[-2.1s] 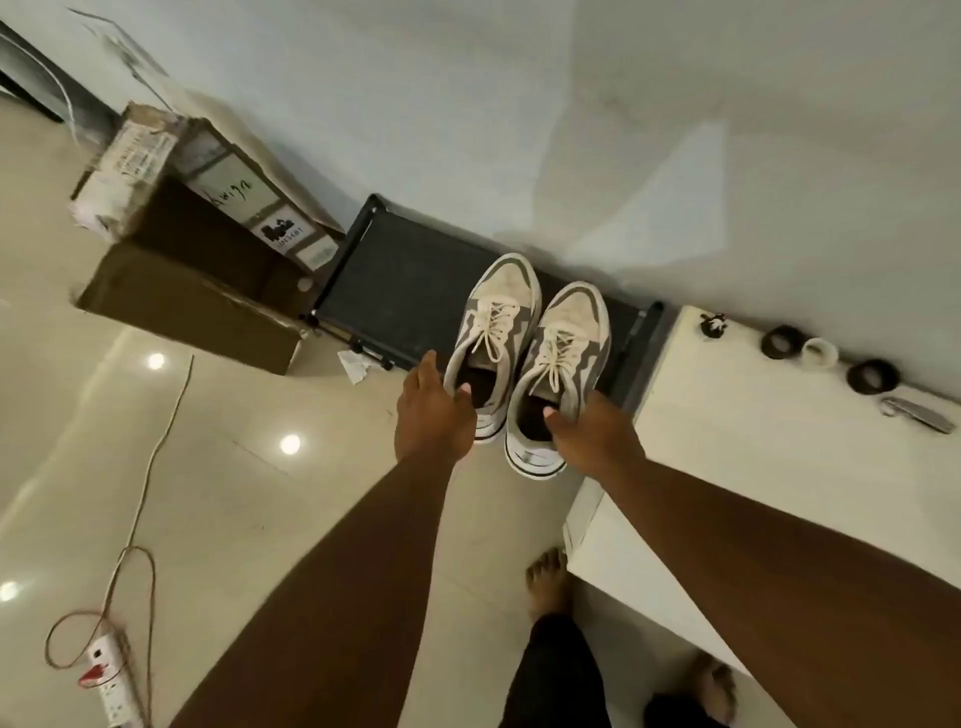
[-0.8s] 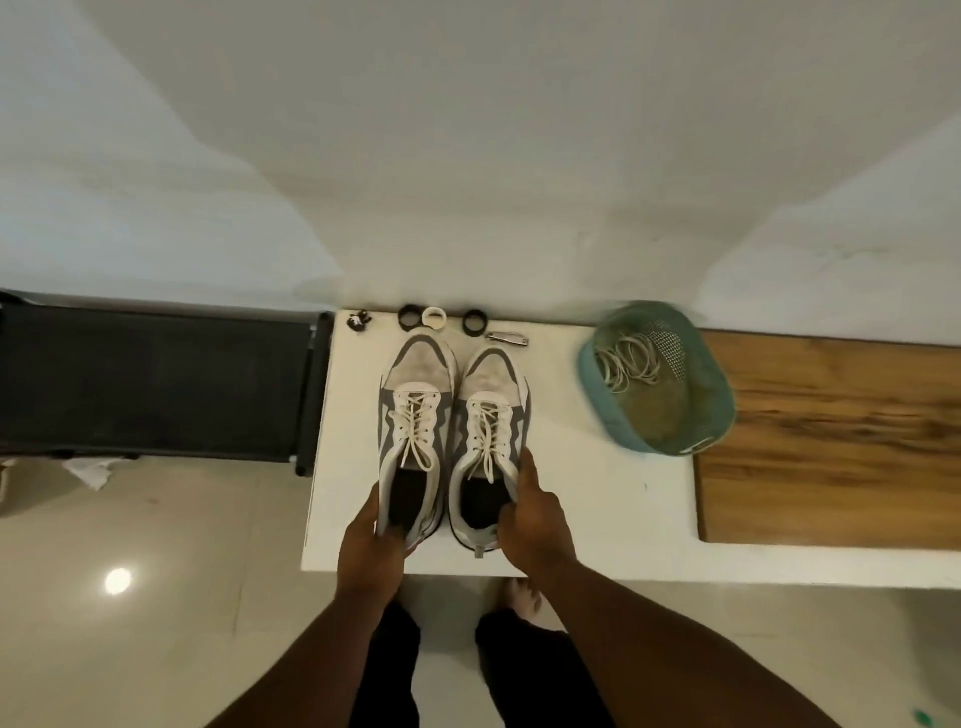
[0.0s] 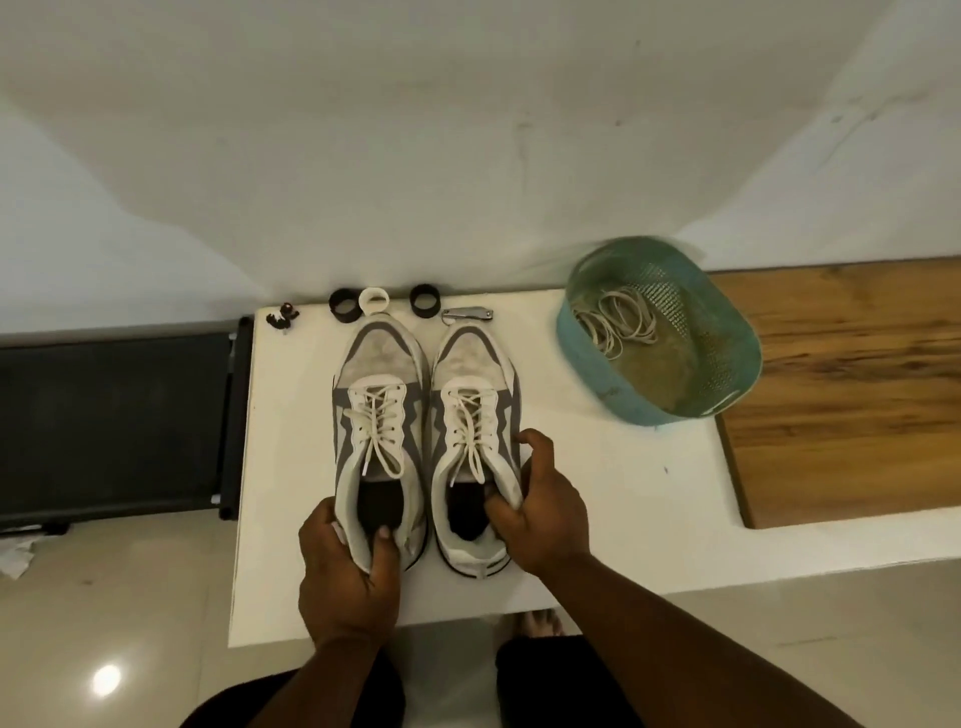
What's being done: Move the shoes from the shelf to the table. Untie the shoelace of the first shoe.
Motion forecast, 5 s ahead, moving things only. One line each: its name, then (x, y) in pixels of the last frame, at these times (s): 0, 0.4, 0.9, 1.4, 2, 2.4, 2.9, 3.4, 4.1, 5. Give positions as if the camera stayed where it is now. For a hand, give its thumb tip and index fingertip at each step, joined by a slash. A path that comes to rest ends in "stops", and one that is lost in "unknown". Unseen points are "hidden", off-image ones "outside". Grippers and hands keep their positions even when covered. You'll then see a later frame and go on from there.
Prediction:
white and grey sneaker: (380, 443) (380, 457) (377, 453) (377, 453) (377, 453) (377, 458) (374, 477) (381, 476) (369, 483) (354, 493)
white shoelace: (375, 425) (377, 423) (375, 428) (375, 428) (375, 428) (375, 428) (376, 442) (385, 442) (372, 427) (372, 442)
left hand: (382, 533)/(338, 502) (383, 539)/(343, 506) (409, 532)/(317, 492) (656, 371)/(601, 312) (478, 424)/(466, 405) (366, 479)/(341, 439) (349, 510)/(352, 459) (370, 477)/(365, 443) (356, 452)/(361, 450) (336, 461)/(298, 401)
right hand: (488, 492)/(516, 435) (490, 489)/(515, 446) (504, 499)/(516, 456) (711, 405)/(779, 384) (660, 440)/(723, 414) (384, 518)/(379, 478) (369, 455)/(376, 437) (392, 429)/(385, 433) (373, 476)/(366, 460) (376, 444)/(370, 442)

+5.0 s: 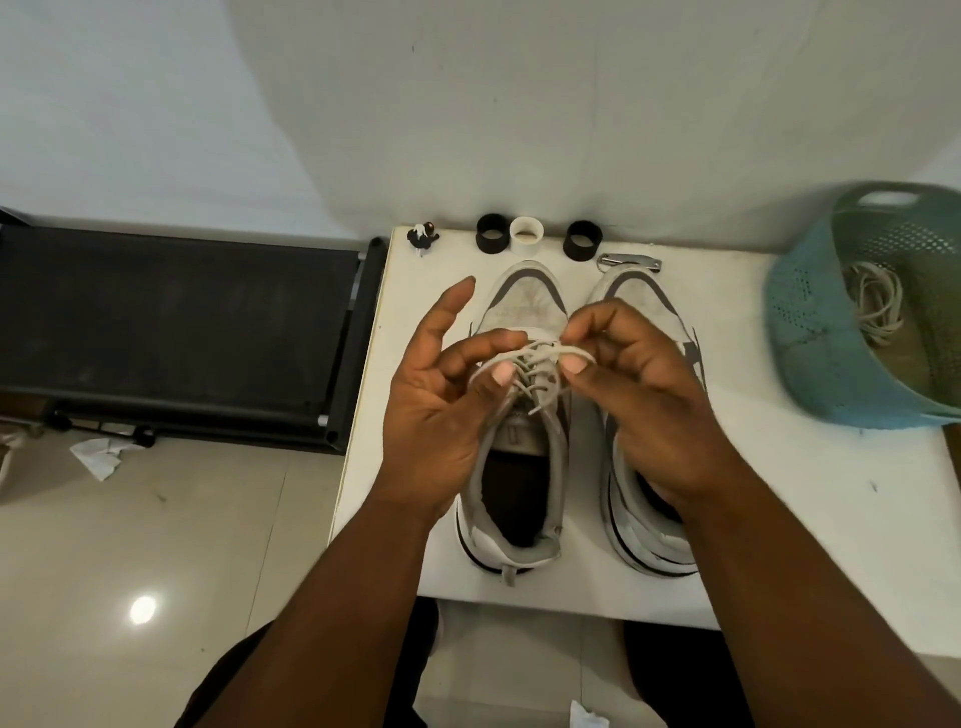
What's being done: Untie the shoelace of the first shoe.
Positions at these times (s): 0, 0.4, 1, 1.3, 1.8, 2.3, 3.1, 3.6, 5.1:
left hand: (511, 368)/(476, 288) (418, 353)/(398, 340) (535, 406)/(543, 372) (500, 366)/(501, 363) (491, 349)/(493, 355) (524, 380)/(522, 363) (519, 399)/(505, 396) (520, 400)/(509, 394) (528, 382)/(523, 375)
right hand: (563, 357)/(558, 353) (641, 311)/(635, 287) (534, 431)/(549, 417) (553, 421)/(564, 415) (554, 418)/(564, 413) (555, 414)/(566, 411) (575, 369)/(572, 354) (574, 383)/(576, 319) (565, 375)/(553, 370)

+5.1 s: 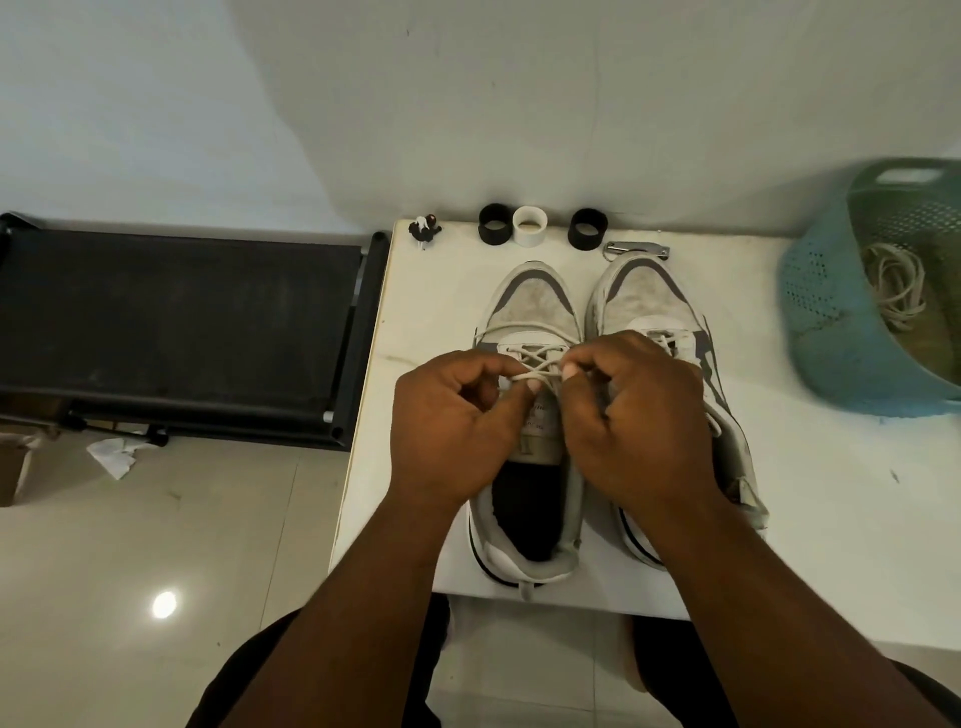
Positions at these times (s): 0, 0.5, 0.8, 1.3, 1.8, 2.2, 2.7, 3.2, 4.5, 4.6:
left hand: (531, 374)/(525, 367) (533, 385)/(538, 343) (501, 349)/(496, 370) (525, 375)/(520, 370) (524, 368)/(525, 364) (519, 353)/(495, 322) (512, 393)/(496, 399) (512, 389)/(494, 397) (538, 386)/(537, 362) (540, 379)/(537, 370)
right hand: (567, 366)/(555, 362) (544, 397)/(558, 400) (550, 396)/(563, 397) (551, 395)/(564, 397) (549, 397)/(561, 399) (545, 392)/(546, 366) (602, 345)/(595, 314) (594, 353)/(582, 329) (550, 409)/(558, 383) (551, 407)/(557, 392)

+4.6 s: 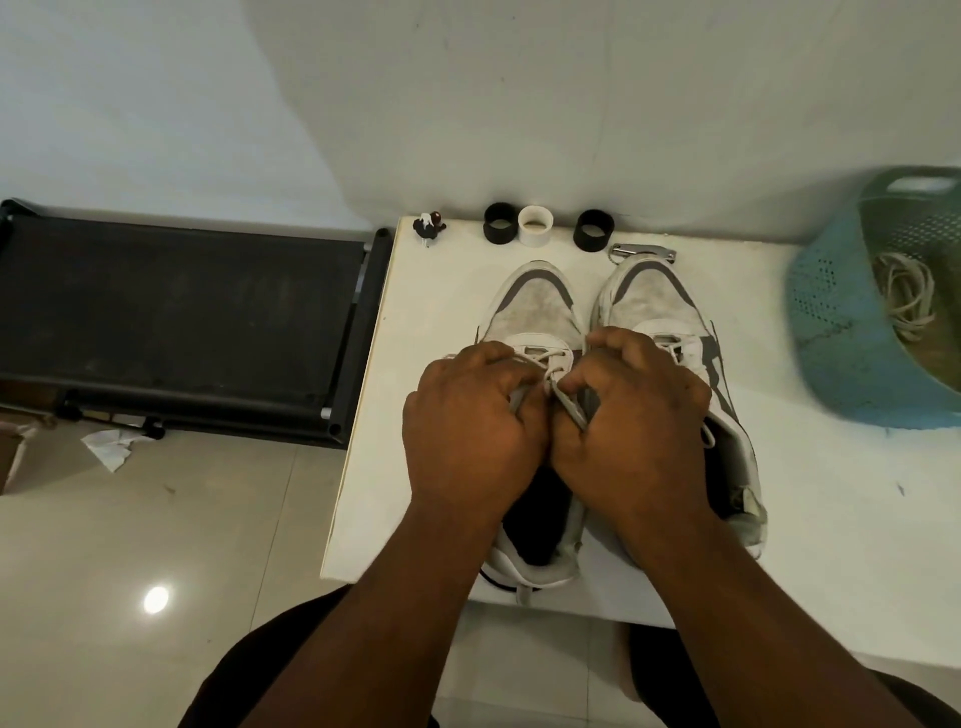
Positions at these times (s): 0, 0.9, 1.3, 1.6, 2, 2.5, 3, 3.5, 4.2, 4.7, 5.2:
white and grey sneaker: (544, 417) (542, 419) (525, 418) (523, 417) (536, 419) (522, 418) (527, 418) (527, 420) (526, 421) (522, 432) (531, 445)
white shoelace: (551, 365) (526, 358) (524, 359) (525, 356) (522, 358) (506, 363) (538, 354) (538, 351) (532, 356) (533, 365) (535, 372)
left hand: (542, 380)/(539, 370) (531, 365)/(513, 305) (501, 352)/(505, 332) (508, 338)/(508, 342) (528, 369)/(504, 297) (415, 315)/(378, 314) (506, 368)/(498, 386) (500, 359)/(497, 384) (501, 364)/(498, 382) (499, 382)/(494, 401) (525, 369)/(527, 355)
right hand: (553, 408)/(559, 394) (551, 404)/(563, 390) (556, 408)/(556, 387) (557, 409)/(557, 388) (556, 405)/(558, 387) (561, 406)/(561, 372) (591, 347)/(585, 347) (617, 325)/(605, 324) (562, 352)/(585, 284) (597, 339)/(591, 318) (543, 398)/(555, 406)

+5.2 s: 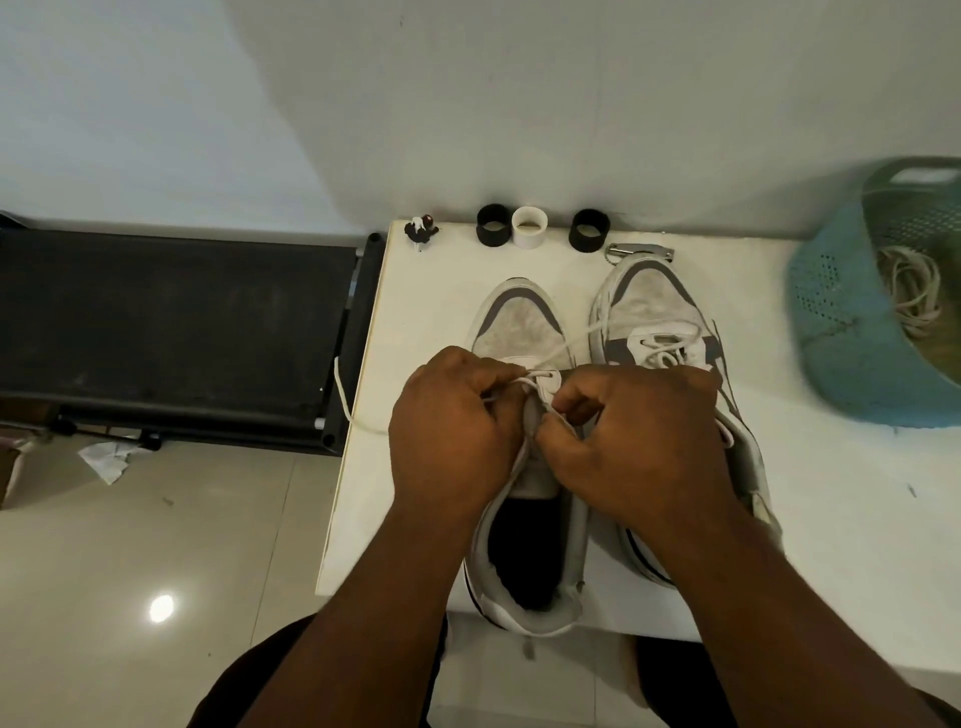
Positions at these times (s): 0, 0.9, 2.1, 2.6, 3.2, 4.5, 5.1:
white shoelace: (532, 378) (512, 370) (525, 378) (526, 384) (427, 363) (513, 366) (547, 358)
left hand: (521, 376)/(522, 362) (449, 330)/(445, 338) (521, 385)/(509, 391) (519, 388)/(512, 372) (534, 429)/(520, 392) (499, 421)/(502, 415) (499, 420)/(502, 416)
right hand: (540, 407)/(553, 414) (550, 402)/(564, 416) (538, 398)/(561, 415) (548, 397)/(559, 416) (512, 449)/(516, 405) (536, 400)/(533, 388) (593, 358)/(595, 338)

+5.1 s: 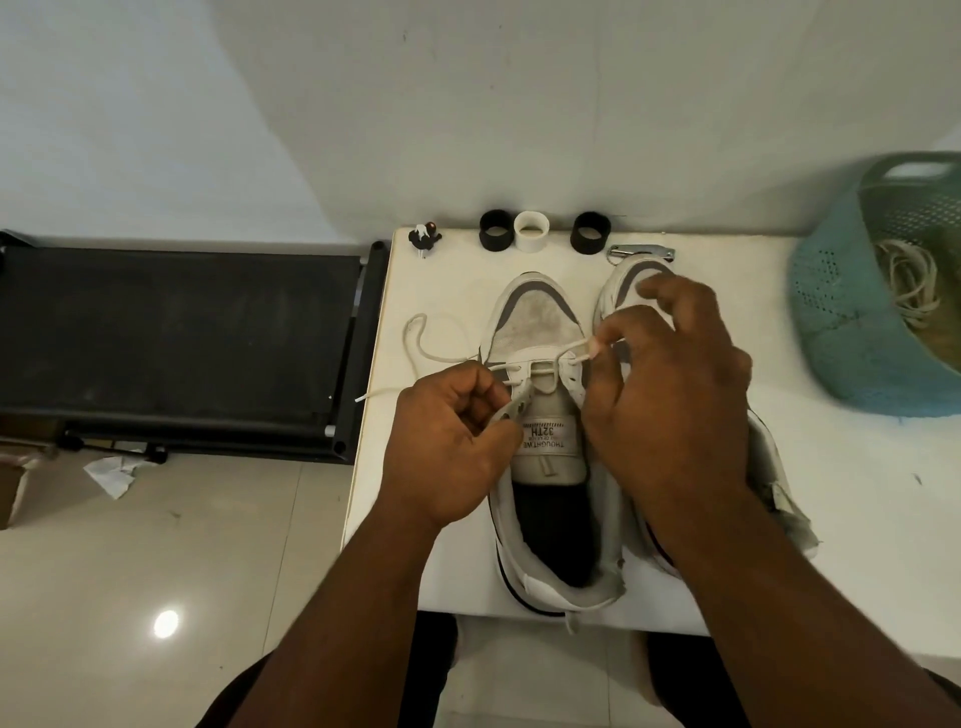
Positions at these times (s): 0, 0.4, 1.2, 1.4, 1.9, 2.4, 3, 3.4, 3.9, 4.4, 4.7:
white shoelace: (556, 359) (535, 373) (549, 369) (537, 377) (567, 337) (588, 355) (587, 357) (613, 339) (604, 339) (597, 350) (627, 295)
left hand: (511, 422)/(513, 417) (509, 421)/(515, 418) (511, 424)/(516, 415) (510, 426)/(515, 417) (543, 403)/(514, 403) (535, 418)/(519, 412) (529, 412)/(516, 411) (527, 410)/(516, 409) (524, 406)/(516, 403) (520, 400)/(518, 407) (519, 400)/(517, 406)
right hand: (600, 358)/(601, 338) (567, 372)/(566, 373) (565, 382)/(566, 313) (562, 388)/(556, 387) (581, 386)/(566, 362) (638, 349)/(634, 339) (618, 344)/(619, 293) (681, 313)/(681, 280) (639, 337)/(639, 283) (607, 375)/(598, 322) (681, 313)/(673, 305)

